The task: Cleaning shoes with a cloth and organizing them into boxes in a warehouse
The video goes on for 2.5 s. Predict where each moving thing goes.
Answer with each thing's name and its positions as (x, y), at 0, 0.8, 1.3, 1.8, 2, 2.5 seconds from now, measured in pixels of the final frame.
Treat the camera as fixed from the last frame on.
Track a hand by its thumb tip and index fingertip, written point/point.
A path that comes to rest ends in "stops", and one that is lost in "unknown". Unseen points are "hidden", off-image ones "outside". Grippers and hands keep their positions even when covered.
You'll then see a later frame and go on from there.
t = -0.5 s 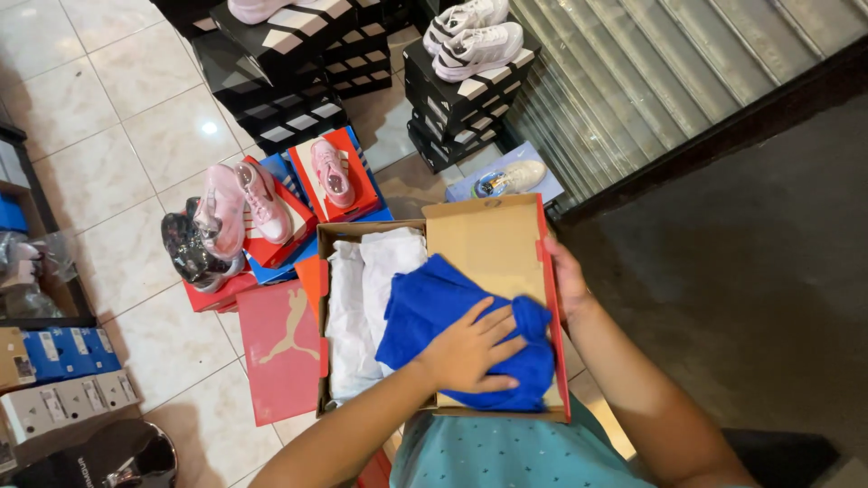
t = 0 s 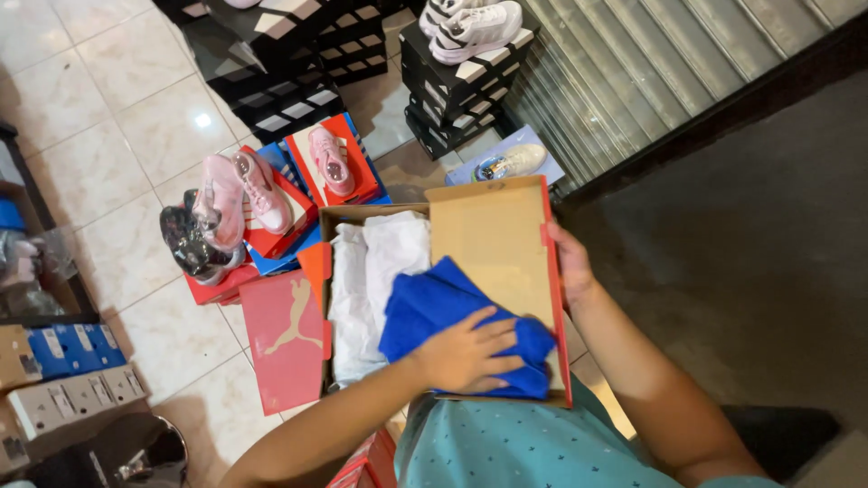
blue cleaning cloth: (458, 329) (436, 248) (467, 252) (438, 243) (459, 309) (374, 264)
red cardboard shoebox with hinged lid and white tissue: (441, 294) (443, 299) (437, 298) (432, 288) (439, 285) (422, 296)
left hand: (508, 381)/(525, 354) (490, 245)/(479, 218) (523, 261)/(523, 219) (488, 239)/(475, 211) (513, 328)/(511, 285) (363, 259)/(345, 227)
right hand: (549, 232)/(534, 221) (557, 233)/(535, 233) (547, 224)/(523, 230) (544, 220)/(520, 219) (548, 219)/(524, 218) (482, 211)/(467, 185)

